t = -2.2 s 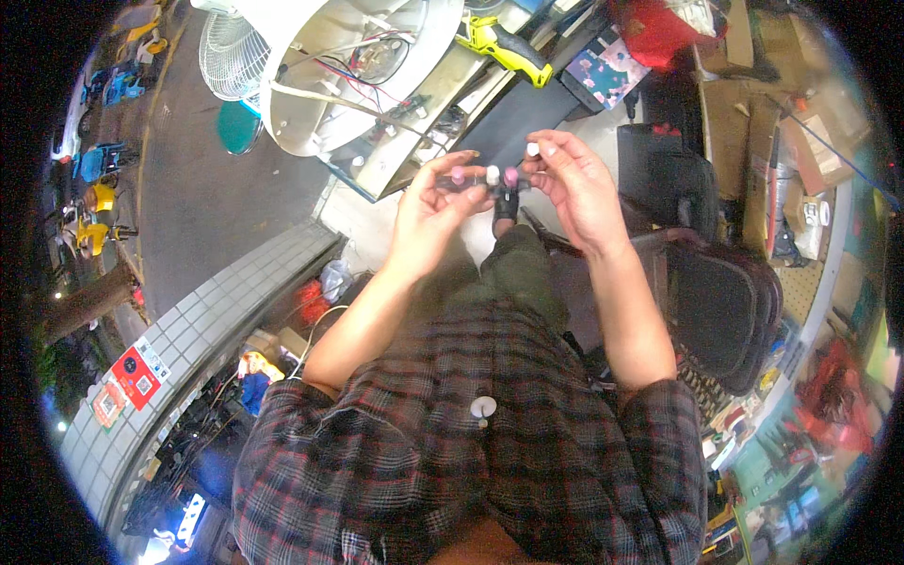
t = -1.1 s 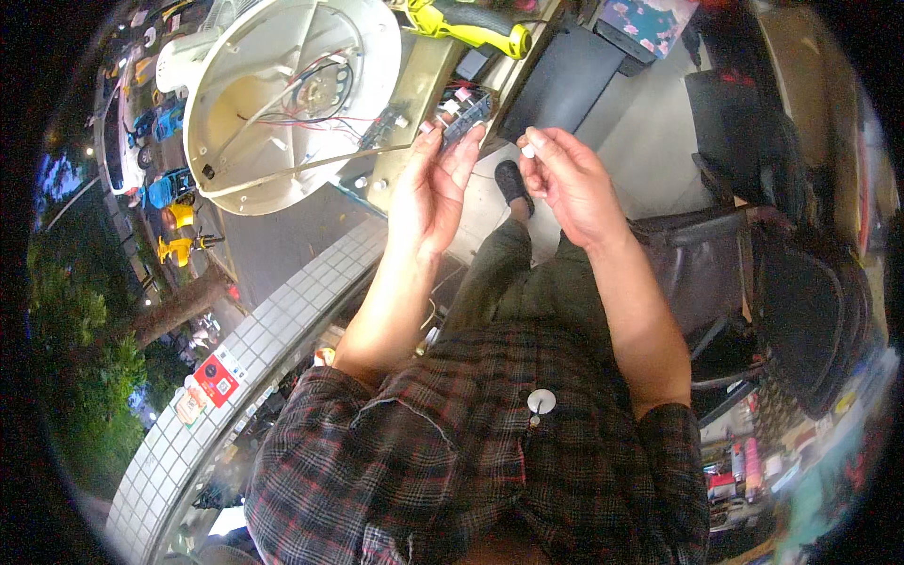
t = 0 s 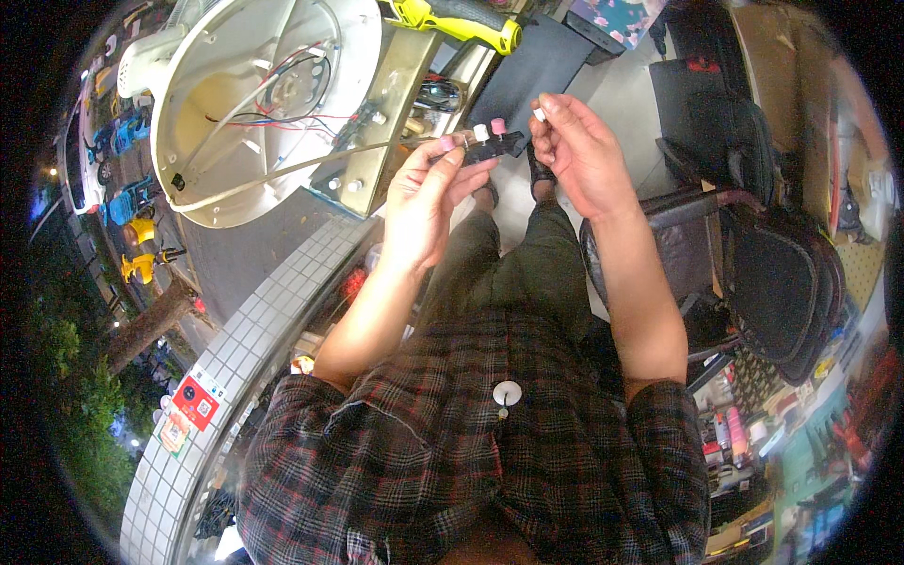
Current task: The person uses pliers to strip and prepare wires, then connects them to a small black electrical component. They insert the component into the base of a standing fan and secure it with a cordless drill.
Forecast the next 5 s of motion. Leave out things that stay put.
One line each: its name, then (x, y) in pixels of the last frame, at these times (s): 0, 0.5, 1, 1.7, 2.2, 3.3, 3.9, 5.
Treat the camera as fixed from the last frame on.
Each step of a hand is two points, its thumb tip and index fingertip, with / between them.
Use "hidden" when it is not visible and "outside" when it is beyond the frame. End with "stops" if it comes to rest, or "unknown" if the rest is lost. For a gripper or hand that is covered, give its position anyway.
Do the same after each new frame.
black push-button fan switch: (487, 147) (493, 169) (500, 183) (497, 185) (492, 184) (485, 193) (483, 194) (466, 222)
small white button cap: (540, 114) (525, 115) (503, 154) (491, 161) (485, 164) (478, 173) (475, 180) (462, 205)
left hand: (449, 151)/(457, 138) (457, 157)/(476, 157) (477, 177)/(475, 152) (475, 171)/(474, 150) (466, 163)/(478, 155) (461, 175)/(470, 161) (458, 175)/(471, 163) (453, 241)/(460, 191)
right hand: (554, 99)/(537, 110) (537, 97)/(525, 111) (500, 134)/(501, 151) (488, 145)/(482, 159) (479, 156)/(479, 162) (486, 210)/(478, 161) (488, 211)/(479, 165) (493, 235)/(482, 199)

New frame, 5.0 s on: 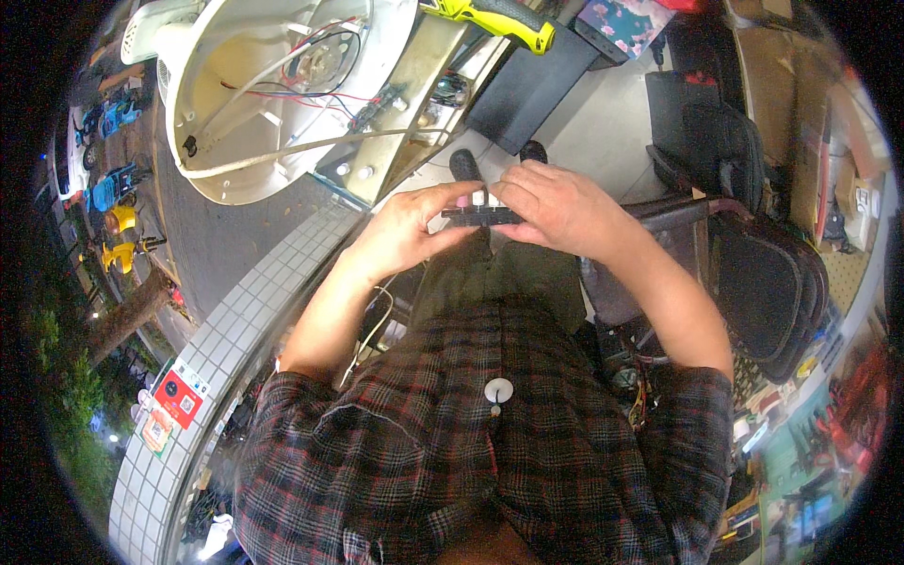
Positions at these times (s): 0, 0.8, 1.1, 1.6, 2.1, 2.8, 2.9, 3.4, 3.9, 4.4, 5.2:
black push-button fan switch: (482, 215) (482, 214) (482, 225) (480, 229) (479, 232) (475, 211) (475, 209) (475, 216) (474, 218) (472, 217) (467, 199)
small white button cap: (479, 198) (476, 198) (477, 210) (476, 215) (474, 218) (471, 194) (470, 192) (472, 200) (471, 200) (469, 199) (466, 185)
left hand: (467, 233)/(477, 183) (467, 233)/(476, 191) (464, 241)/(476, 205) (461, 244)/(475, 208) (460, 247)/(474, 212) (460, 230)/(472, 188) (461, 230)/(472, 186) (461, 233)/(472, 191) (460, 233)/(472, 192) (458, 231)/(468, 192) (458, 217)/(460, 176)
right hand: (508, 229)/(501, 192) (514, 227)/(497, 186) (513, 238)/(498, 199) (512, 240)/(499, 205) (509, 244)/(497, 211) (500, 226)/(494, 187) (498, 224)/(494, 187) (502, 229)/(500, 199) (501, 231)/(496, 202) (499, 229)/(493, 198) (493, 213)/(480, 175)

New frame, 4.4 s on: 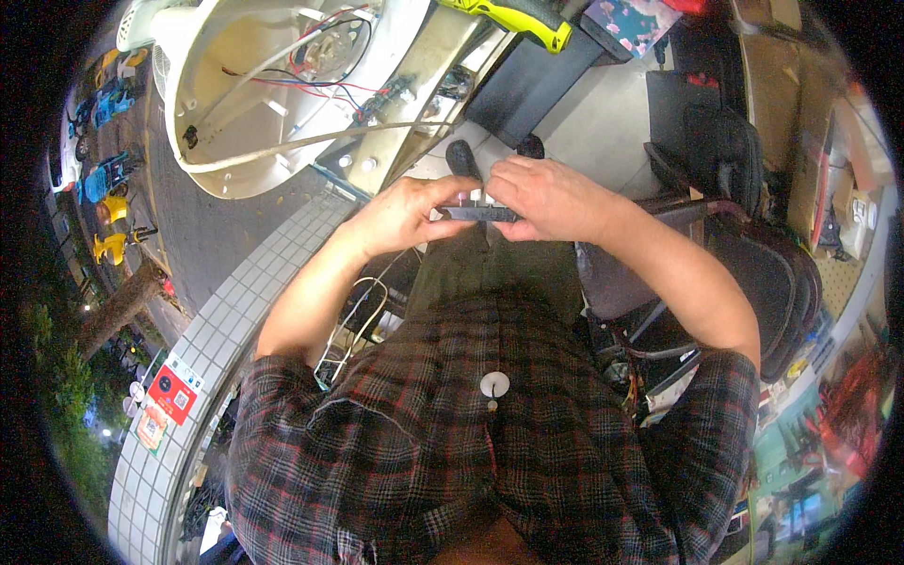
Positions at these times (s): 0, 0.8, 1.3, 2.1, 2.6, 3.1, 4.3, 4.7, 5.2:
black push-button fan switch: (477, 213) (472, 195) (481, 207) (476, 208) (484, 208) (481, 209) (475, 200) (478, 203) (459, 149)
small white button cap: (475, 195) (472, 181) (478, 192) (476, 192) (475, 190) (474, 187) (470, 178) (471, 181) (441, 137)
left hand: (463, 227)/(474, 188) (463, 213)/(466, 171) (468, 219)/(469, 163) (462, 219)/(466, 163) (460, 220)/(469, 175) (460, 219)/(469, 167) (455, 210)/(461, 159) (457, 211)/(462, 161) (455, 178)/(428, 122)
right hand: (504, 226)/(499, 195) (498, 209)/(486, 171) (493, 221)/(493, 191) (491, 223)/(487, 192) (505, 222)/(498, 182) (502, 221)/(506, 191) (499, 219)/(497, 187) (500, 212)/(493, 174) (490, 140)/(472, 139)

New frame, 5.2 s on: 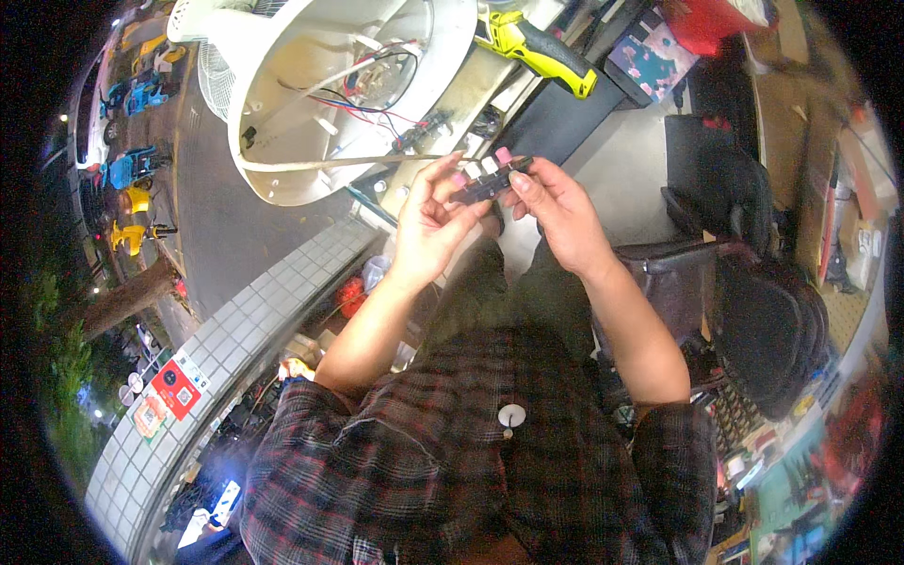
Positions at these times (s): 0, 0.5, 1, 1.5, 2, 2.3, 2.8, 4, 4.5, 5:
black push-button fan switch: (489, 184) (489, 183) (484, 181) (484, 183) (470, 169) (460, 130) (437, 108) (402, 81) stops
small white button cap: (473, 171) (474, 170) (469, 170) (471, 170) (457, 154) (440, 121) hidden hidden hidden hidden
left hand: (483, 211)/(462, 156) (484, 208)/(463, 154) (478, 206)/(461, 158) (477, 204)/(461, 157) (469, 189)/(443, 145) (464, 174)/(408, 127) (451, 222)/(455, 196) (457, 226)/(463, 209) (457, 224)/(465, 207) (420, 182)/(393, 152)
right hand: (519, 177)/(502, 176) (522, 173)/(504, 177) (515, 175)/(496, 173) (517, 170)/(498, 170) (502, 161)/(486, 155) (477, 123)/(463, 116) (448, 97)/(445, 82) (399, 79)/(410, 75) (401, 81)/(408, 76) (406, 85)/(409, 89)

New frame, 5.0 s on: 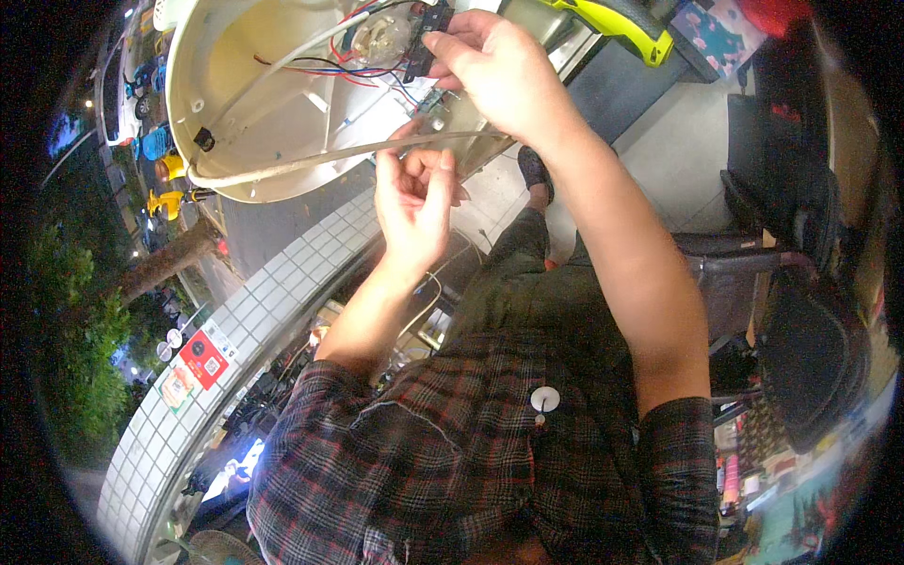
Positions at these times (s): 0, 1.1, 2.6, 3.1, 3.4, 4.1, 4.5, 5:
left hand: (448, 158)/(416, 122) (466, 150)/(426, 93) (463, 135)/(392, 92) (467, 135)/(379, 82) (468, 134)/(377, 81) (466, 138)/(377, 87) (468, 136)/(379, 87) (466, 141)/(384, 80)
right hand: (425, 43)/(432, 48) (422, 38)/(428, 44) (411, 41)/(425, 43) (415, 39)/(427, 35) (424, 32)/(427, 25) (426, 29)/(426, 29) (424, 28)/(430, 20) (433, 26)/(429, 24)

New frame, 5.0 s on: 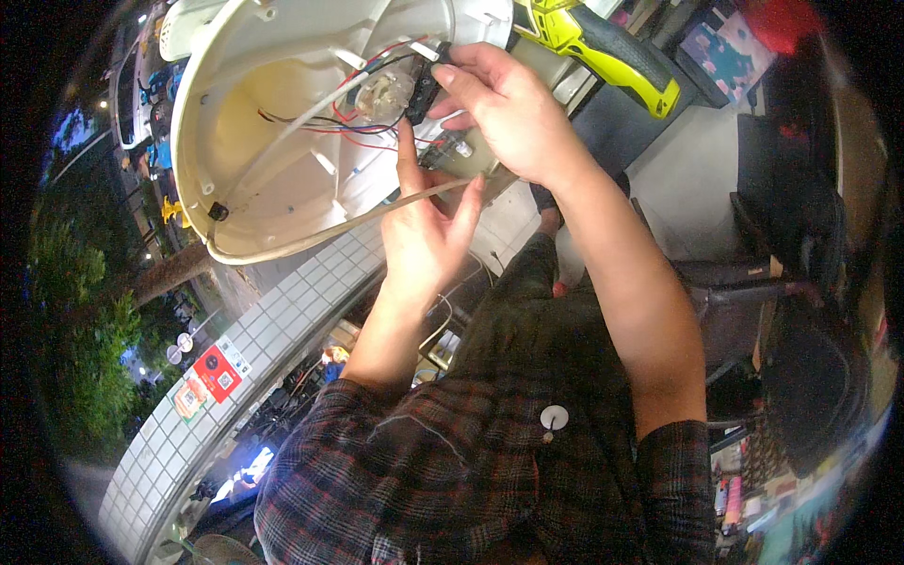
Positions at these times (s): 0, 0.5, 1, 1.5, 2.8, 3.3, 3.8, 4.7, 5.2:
black push-button fan switch: (428, 85) (425, 84) (462, 101) (500, 135) (580, 256) (577, 253) (570, 251) (594, 284) (580, 275)
small white button cap: hidden hidden (440, 96) (477, 126) (570, 255) (567, 253) (560, 248) (579, 309) (570, 292)
left hand: (474, 188)/(393, 127) (476, 198)/(400, 140) (462, 200)/(457, 169) (475, 238)/(489, 227) (555, 267)/(562, 241) (554, 265)/(570, 239) (549, 259)/(551, 239) (563, 310)/(567, 298) (554, 287)/(554, 278)
right hand: (439, 74)/(436, 68) (429, 83)/(436, 70) (473, 96)/(476, 78) (522, 136)/(516, 114) (590, 268)/(596, 242) (587, 267)/(591, 246) (585, 269)/(586, 234) (588, 294)/(602, 250) (575, 279)/(596, 257)

